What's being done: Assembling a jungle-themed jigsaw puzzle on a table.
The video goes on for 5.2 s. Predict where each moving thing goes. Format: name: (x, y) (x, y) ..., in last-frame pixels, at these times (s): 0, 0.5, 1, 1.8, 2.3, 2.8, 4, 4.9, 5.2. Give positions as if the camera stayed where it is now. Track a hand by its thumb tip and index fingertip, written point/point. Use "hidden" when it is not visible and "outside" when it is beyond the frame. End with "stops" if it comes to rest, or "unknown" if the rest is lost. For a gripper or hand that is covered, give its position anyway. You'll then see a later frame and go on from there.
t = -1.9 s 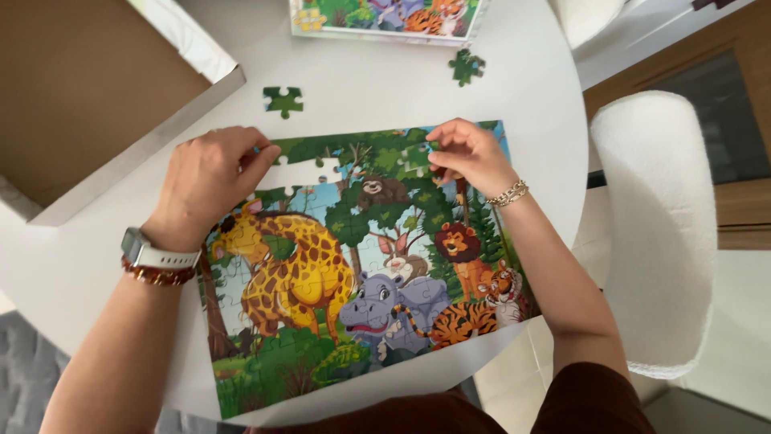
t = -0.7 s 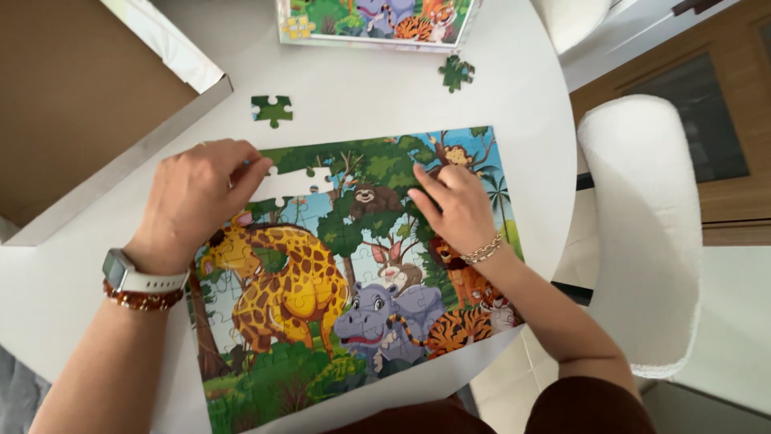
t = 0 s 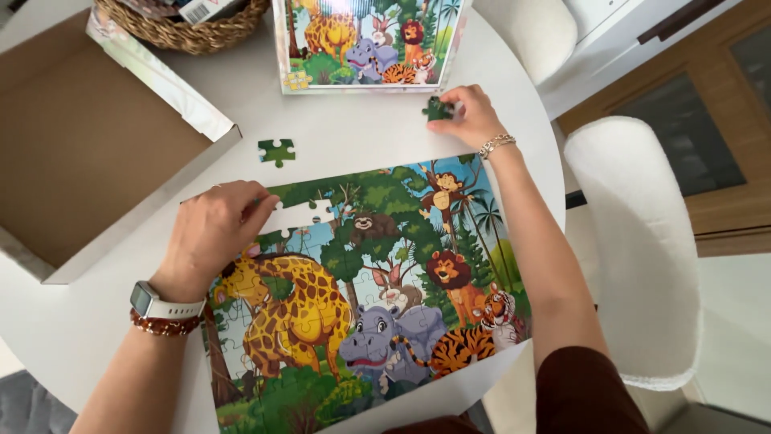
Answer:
green foliage puzzle piece: (437, 110) (421, 141) (345, 214) (328, 237) (334, 234) (326, 235) (329, 214) (303, 216) (306, 205)
left hand: (272, 199)/(263, 201) (274, 198)/(262, 205) (321, 233)/(323, 223) (307, 234)/(309, 236) (309, 229)/(309, 241) (311, 238)/(305, 235) (237, 181)/(226, 206) (304, 221)/(297, 211) (295, 208)/(289, 208)
right hand: (429, 130)/(445, 102) (430, 132)/(432, 129) (360, 221)/(356, 193) (348, 237)/(347, 237) (352, 226)/(349, 223) (342, 231)/(340, 226) (342, 215)/(334, 196) (315, 210)/(306, 192) (324, 193)/(320, 172)

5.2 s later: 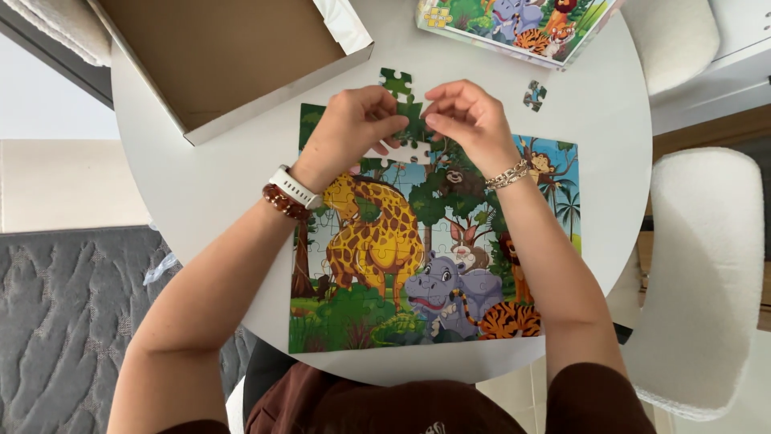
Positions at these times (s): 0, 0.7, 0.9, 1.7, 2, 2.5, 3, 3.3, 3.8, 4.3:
green foliage puzzle piece: (411, 123) (396, 122) (395, 135) (387, 151) (389, 152) (389, 152) (389, 152) (389, 152) hidden hidden
blue and green puzzle piece: (535, 95) (535, 95) (535, 95) (535, 95) (535, 95) (545, 95) (534, 96) (531, 96) (426, 152) (418, 149)
left hand: (404, 121)/(395, 121) (384, 107)/(379, 113) (381, 117)/(375, 116) (369, 144)/(363, 140) (364, 139)/(363, 138) (381, 112)/(367, 111) (385, 110)/(372, 111) (395, 112)/(383, 112) (401, 144)/(401, 135) (401, 154)/(403, 138)
right hand: (430, 118)/(432, 97) (410, 120)/(409, 116) (406, 130)/(401, 122) (396, 145)/(392, 131) (397, 157)/(399, 145) (534, 96)/(545, 90) (525, 105)/(539, 104) (530, 104)/(547, 92) (443, 152)/(439, 141) (432, 153)/(426, 140)

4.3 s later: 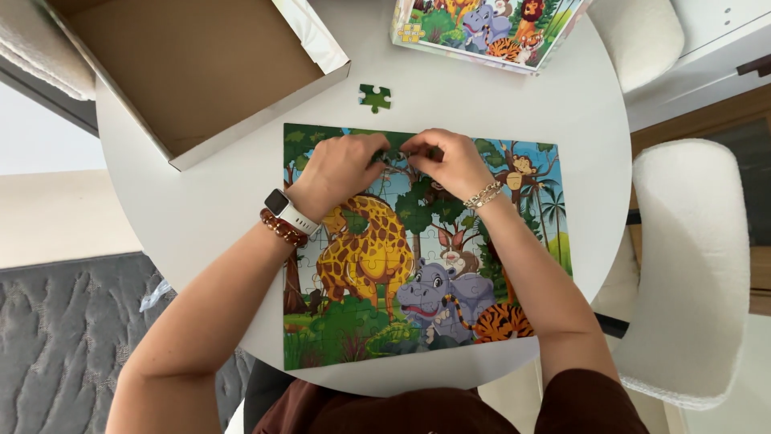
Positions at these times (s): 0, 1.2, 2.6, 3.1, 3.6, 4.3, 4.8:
green puzzle piece with light patches: (376, 98) (371, 102) (356, 151) (357, 153) hidden hidden hidden
left hand: (380, 163)/(381, 148) (319, 88)/(325, 88) (339, 131)/(337, 132) (333, 125)/(334, 123) (362, 197)/(344, 151) (363, 197)/(342, 147) (448, 282)/(436, 240)
right hand: (412, 160)/(405, 149) (381, 117)/(388, 89) (368, 153)/(372, 146) (368, 161)/(373, 148) (364, 195)/(359, 150) (498, 184)/(508, 147) (453, 284)/(454, 245)

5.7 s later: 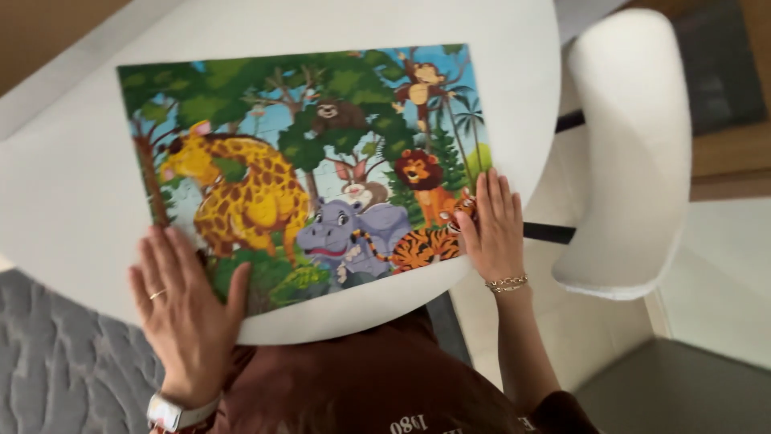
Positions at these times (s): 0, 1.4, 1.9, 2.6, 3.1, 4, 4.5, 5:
left hand: (249, 266)/(174, 229) (268, 251)/(238, 194) (351, 196)/(326, 121) (220, 140)/(164, 80) (257, 234)/(193, 181) (268, 283)/(209, 234) (270, 291)/(213, 252) (205, 297)/(184, 270)
right hand: (460, 214)/(484, 176) (425, 226)/(441, 172) (349, 194)/(345, 134) (415, 119)/(432, 68) (452, 189)/(480, 140) (434, 230)/(461, 185) (419, 250)/(448, 207) (489, 244)/(507, 217)

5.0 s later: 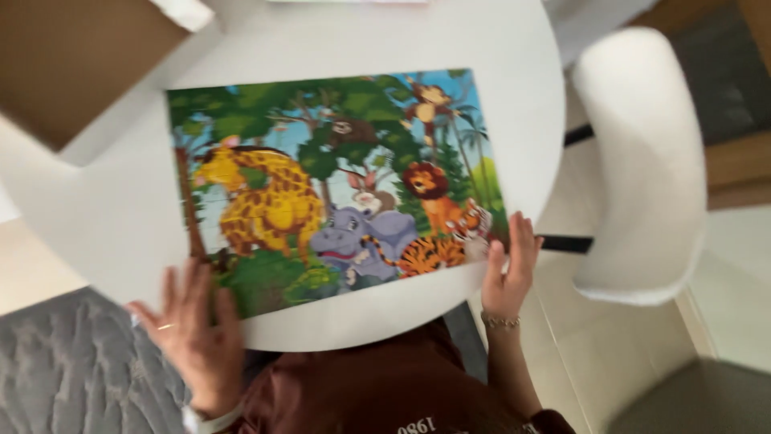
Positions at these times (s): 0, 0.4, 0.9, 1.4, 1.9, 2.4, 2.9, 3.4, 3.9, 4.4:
jungle animal jigsaw puzzle: (340, 187) (342, 176) (346, 173) (345, 176) (328, 185) (332, 183) (332, 188) (325, 188) (337, 177) (337, 177)
puzzle box lid with jungle picture: (311, 27) (311, 27) (311, 27) (311, 27) (311, 27) (311, 27) (311, 27) (311, 27) (311, 27) outside
left hand: (227, 291)/(209, 265) (241, 300)/(232, 278) (254, 338)/(242, 318) (240, 342)/(231, 326) (229, 362)/(218, 340) (222, 363)/(218, 332) (219, 365)/(216, 326) (218, 365)/(216, 322) (299, 288)/(277, 251) (304, 281)/(284, 245)
right hand: (497, 243)/(513, 216) (499, 256)/(496, 229) (500, 279)/(495, 253) (504, 280)/(498, 260) (499, 279)/(494, 256) (503, 282)/(494, 258) (502, 285)/(495, 260) (499, 285)/(494, 260) (434, 258)/(439, 221) outside

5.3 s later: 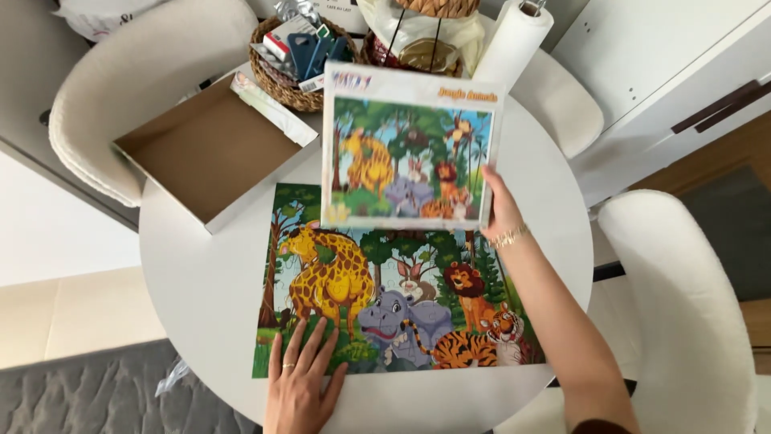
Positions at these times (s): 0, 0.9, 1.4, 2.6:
puzzle box lid with jungle picture: (410, 151) (339, 275) (201, 324) (106, 319)
left hand: (343, 367)/(332, 330) (222, 308)/(261, 296) (124, 414)/(109, 373) (41, 433)/(51, 390)
right hand: (483, 166)/(465, 168) (440, 266)/(435, 268) (466, 329)/(439, 303) (441, 380)/(450, 336)

